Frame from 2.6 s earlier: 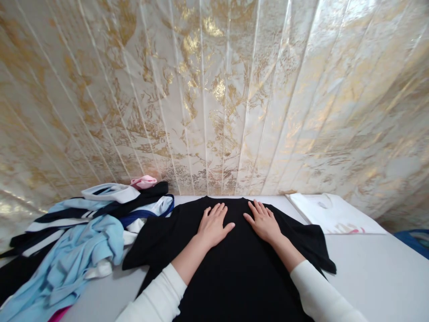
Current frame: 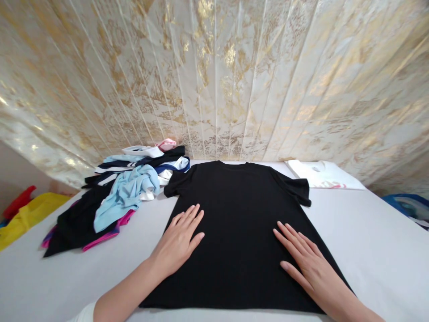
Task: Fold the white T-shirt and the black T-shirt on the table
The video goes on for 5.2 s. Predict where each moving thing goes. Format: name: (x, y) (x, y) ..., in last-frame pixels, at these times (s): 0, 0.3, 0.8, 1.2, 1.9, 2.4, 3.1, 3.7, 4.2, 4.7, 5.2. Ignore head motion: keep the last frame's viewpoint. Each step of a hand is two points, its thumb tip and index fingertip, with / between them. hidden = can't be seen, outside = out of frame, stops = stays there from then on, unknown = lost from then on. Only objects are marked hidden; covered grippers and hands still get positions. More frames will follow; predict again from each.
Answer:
left hand: (202, 233)/(206, 213) (200, 233)/(204, 213) (231, 270)/(244, 243) (236, 277)/(252, 257) (227, 253)/(241, 234) unknown
right hand: (281, 262)/(275, 231) (286, 250)/(282, 222) (254, 243)/(244, 221) (249, 261)/(243, 225) (256, 202)/(254, 188) (237, 179)/(238, 171) (259, 206)/(265, 191) (250, 198)/(252, 185) (246, 174)/(251, 166) (251, 176)/(253, 167) (271, 205)/(271, 191)

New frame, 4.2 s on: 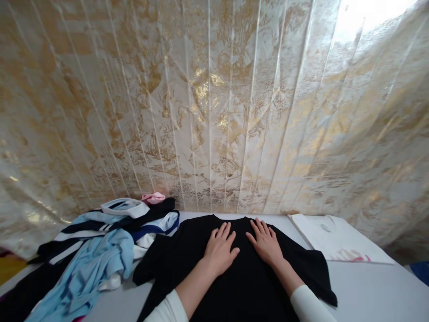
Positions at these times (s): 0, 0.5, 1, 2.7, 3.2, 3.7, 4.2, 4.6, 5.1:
black T-shirt: (236, 295) (236, 295) (236, 295) (243, 308) (247, 303) (246, 300) (247, 301) stops
left hand: (235, 247)/(233, 230) (210, 237)/(204, 223) (199, 266)/(197, 247) outside (200, 290)/(204, 283) (210, 221)/(209, 215) (210, 219)/(209, 214) (212, 219)/(210, 212) (218, 238)/(216, 224)
right hand: (247, 234)/(252, 222) (253, 241)/(254, 226) (285, 299)/(280, 268) (199, 238)/(199, 232) (227, 256)/(223, 240) (240, 235)/(240, 232) (245, 239)/(242, 227) (250, 241)/(248, 233) (251, 243)/(247, 230)

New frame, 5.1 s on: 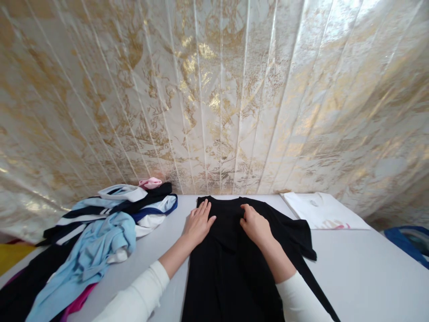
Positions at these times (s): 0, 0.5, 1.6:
black T-shirt: (243, 267) (254, 275) (245, 264)
left hand: (214, 216)/(212, 204) (198, 311)/(205, 274) (204, 300)/(211, 294)
right hand: (245, 218)/(241, 207) outside (239, 221)/(241, 213)

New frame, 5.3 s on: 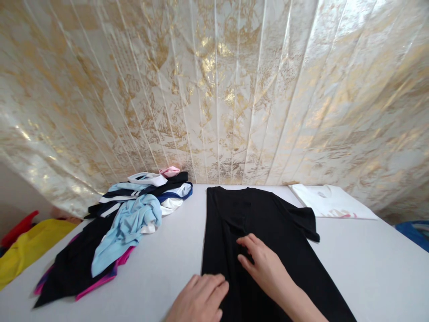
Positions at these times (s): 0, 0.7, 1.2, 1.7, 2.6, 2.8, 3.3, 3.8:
right hand: (243, 254)/(237, 243) (246, 225)/(244, 224) (229, 273)/(218, 245) (227, 297)/(213, 288) (243, 233)/(233, 226) (237, 229)/(230, 225) (236, 226)/(230, 223) (233, 235)/(227, 229)

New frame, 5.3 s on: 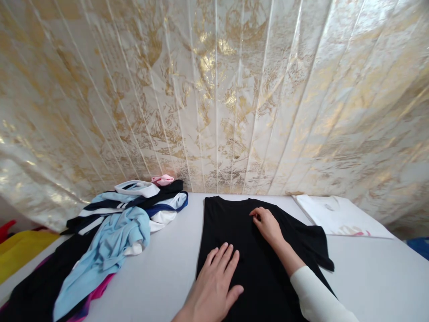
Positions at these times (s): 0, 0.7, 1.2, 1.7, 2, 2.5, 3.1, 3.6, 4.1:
black T-shirt: (253, 266) (255, 267) (255, 267) (255, 267) (255, 267) (255, 267) (249, 255) (249, 261) (250, 257)
left hand: (238, 287)/(242, 255) (223, 283)/(229, 263) outside/(239, 305) (223, 308)/(230, 279) (209, 214)/(213, 204) (209, 207)/(209, 198) (209, 199)/(208, 195) (235, 208)/(245, 206) (249, 238)/(256, 225)
right hand: (257, 217)/(251, 217) (224, 233)/(216, 220) (221, 234)/(217, 220) (217, 233)/(217, 219) (213, 236)/(216, 219) (212, 235)/(217, 218) (213, 236)/(218, 218) (236, 226)/(236, 210) (298, 226)/(299, 225)

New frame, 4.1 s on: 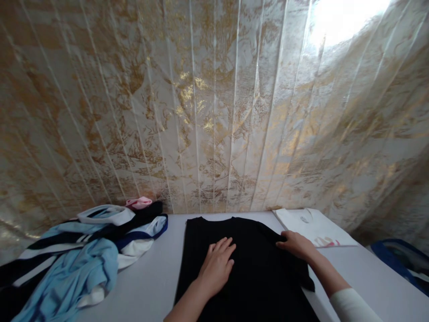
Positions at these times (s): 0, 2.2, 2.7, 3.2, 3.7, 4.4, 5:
black T-shirt: (235, 286) (224, 309) (222, 307) (219, 302) (219, 304) (227, 318) (226, 317)
left hand: (231, 263)/(238, 248) outside outside outside outside outside outside

